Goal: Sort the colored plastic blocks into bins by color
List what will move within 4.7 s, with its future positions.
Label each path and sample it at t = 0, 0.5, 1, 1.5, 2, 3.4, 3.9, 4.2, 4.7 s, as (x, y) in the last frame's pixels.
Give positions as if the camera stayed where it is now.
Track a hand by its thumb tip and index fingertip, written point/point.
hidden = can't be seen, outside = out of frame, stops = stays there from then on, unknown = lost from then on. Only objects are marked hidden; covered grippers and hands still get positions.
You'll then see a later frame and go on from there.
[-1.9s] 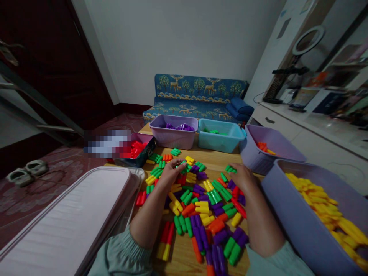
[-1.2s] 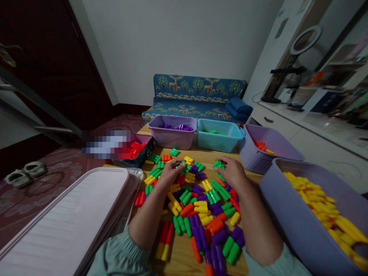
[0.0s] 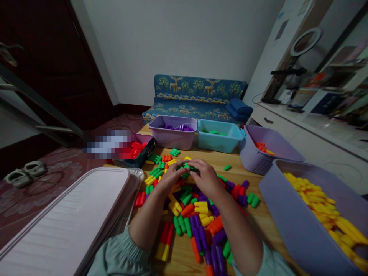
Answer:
bunch of green blocks: (183, 168) (183, 168) (184, 168) (183, 168) (178, 162) (180, 167) stops
green plastic block: (187, 166) (190, 166) (195, 164) (195, 164) (186, 158) hidden hidden hidden hidden
green plastic block: hidden hidden hidden hidden (217, 186) (196, 166) (193, 164) (195, 165) (198, 164)
left hand: (190, 169)/(192, 162) (190, 170)/(193, 161) (193, 172)/(193, 160) (194, 170)/(191, 168) (186, 163)/(181, 163) (190, 165)/(190, 164) (190, 164)/(189, 161) (191, 164)/(190, 162) (185, 160)/(186, 158)
right hand: (192, 171)/(185, 165) (193, 164)/(192, 159) (196, 164)/(197, 158) (194, 167)/(194, 158) (215, 183)/(215, 182) (193, 168)/(193, 164) (190, 166)/(191, 163) (190, 169)/(192, 164) (199, 161)/(200, 160)

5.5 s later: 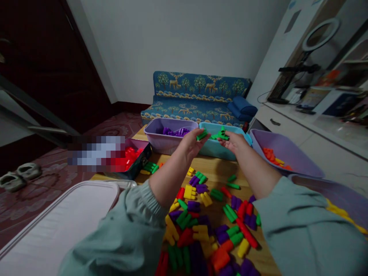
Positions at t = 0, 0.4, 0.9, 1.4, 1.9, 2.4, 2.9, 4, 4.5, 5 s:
pile of multicolored blocks: (201, 222) (201, 222) (197, 216) (192, 214) (195, 199) (201, 198) (202, 196) (204, 197) (205, 200) (202, 201)
left hand: (204, 129)/(200, 128) (210, 145)/(209, 142) (162, 267)/(179, 215) outside/(168, 237) (172, 243)/(180, 215) (148, 217)/(152, 195) (148, 221)/(156, 198) (161, 178)/(164, 171) (164, 174)/(162, 170) (171, 185)/(167, 175)
right hand: (224, 132)/(223, 132) (218, 141)/(218, 139) outside/(200, 217) outside/(202, 255) (194, 244)/(191, 212) outside/(159, 258) (169, 250)/(163, 232) (179, 237)/(174, 222) (175, 240)/(172, 225) (239, 186)/(246, 179)

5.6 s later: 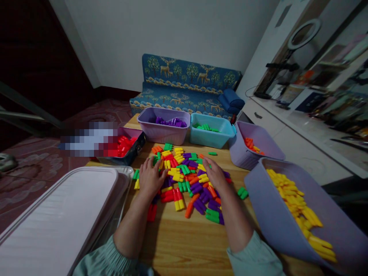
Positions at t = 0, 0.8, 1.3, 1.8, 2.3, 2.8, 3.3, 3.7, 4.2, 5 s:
green two-peg block: (243, 193) (226, 182) hidden hidden hidden hidden hidden hidden hidden hidden
green plastic block: (168, 146) (168, 146) (168, 146) (168, 146) (168, 146) (171, 146) (173, 150) (171, 149) (174, 149) (183, 165)
left hand: (165, 169)/(161, 160) (165, 169)/(161, 160) (165, 169)/(161, 160) (165, 169)/(161, 160) (165, 169)/(162, 161) (172, 150)/(172, 146) (169, 151)/(171, 149) (166, 160)/(171, 154) (172, 152)/(173, 146) (182, 160)/(182, 166)
right hand: (204, 160)/(202, 158) (228, 186)/(225, 178) (217, 153)/(212, 148) unknown

